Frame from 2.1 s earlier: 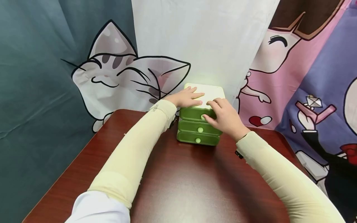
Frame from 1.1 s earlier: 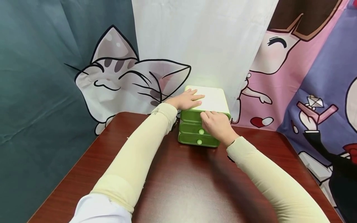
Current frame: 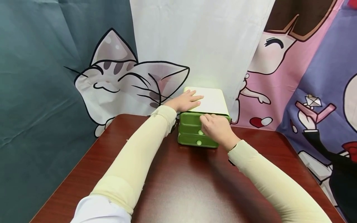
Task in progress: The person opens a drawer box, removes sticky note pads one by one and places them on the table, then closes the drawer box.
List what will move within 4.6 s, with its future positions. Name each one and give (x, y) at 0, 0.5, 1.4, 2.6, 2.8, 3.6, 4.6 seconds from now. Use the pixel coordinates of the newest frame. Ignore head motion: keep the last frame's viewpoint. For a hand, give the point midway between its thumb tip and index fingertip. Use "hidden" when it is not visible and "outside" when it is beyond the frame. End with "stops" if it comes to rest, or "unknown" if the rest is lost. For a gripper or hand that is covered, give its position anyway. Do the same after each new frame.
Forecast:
green plastic drawer with round knob: (201, 120) (202, 123) (203, 128) (205, 134) stops
right hand: (206, 123) (206, 127) (206, 135) (207, 144) (204, 144) (200, 131) (199, 131)

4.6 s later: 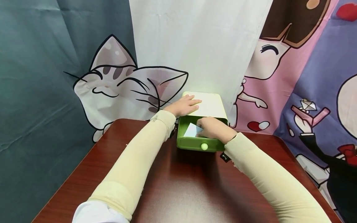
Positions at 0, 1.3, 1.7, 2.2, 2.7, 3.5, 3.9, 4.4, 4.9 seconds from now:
light blue sticky note pad: (194, 131) (229, 110) (237, 119) (234, 135) (234, 145) stops
right hand: (198, 135) (235, 109) (242, 119) (237, 136) (237, 148) (239, 146) (239, 127) (212, 138) (203, 146)

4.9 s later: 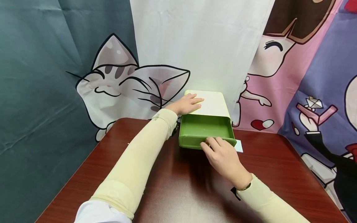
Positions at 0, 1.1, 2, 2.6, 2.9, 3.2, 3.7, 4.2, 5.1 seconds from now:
green plastic drawer with round knob: (206, 136) (204, 122) stops
green plastic drawer with round knob: hidden (201, 133) (201, 133) (201, 133) (202, 133) (202, 135) (202, 138) (203, 141) (204, 144)
right hand: (205, 145) (203, 126) (206, 128) (201, 137) (202, 136) (203, 138) (203, 143) (204, 147) (205, 152)

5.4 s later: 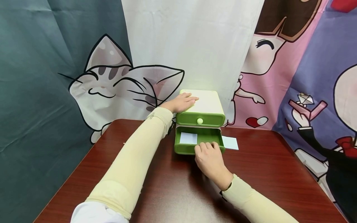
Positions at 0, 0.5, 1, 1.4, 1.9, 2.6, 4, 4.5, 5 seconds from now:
pale lavender sticky note pad: (189, 138) (189, 138) (189, 138) (189, 138) (189, 142) (190, 141) (235, 128) (249, 133) (248, 142)
right hand: (201, 152) (202, 155) (193, 141) (187, 140) (190, 143) (189, 142) (241, 126) (254, 132) (255, 140)

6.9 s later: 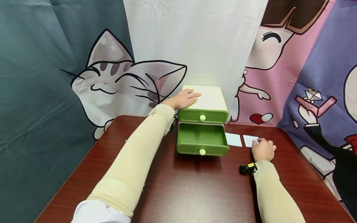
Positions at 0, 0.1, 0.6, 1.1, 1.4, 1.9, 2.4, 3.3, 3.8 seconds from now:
right hand: (258, 141) (258, 140) (263, 138) (260, 136) (259, 127) (239, 121) (206, 145) (202, 152) (199, 142)

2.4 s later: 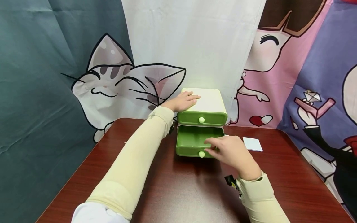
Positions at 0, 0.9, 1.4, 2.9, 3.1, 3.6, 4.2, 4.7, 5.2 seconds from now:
green plastic drawer with round knob: (201, 146) (201, 143) (201, 138) (200, 131) stops
right hand: (205, 148) (201, 154) (199, 145) (202, 136) (202, 140) (196, 146) (195, 153) (196, 158) (196, 159)

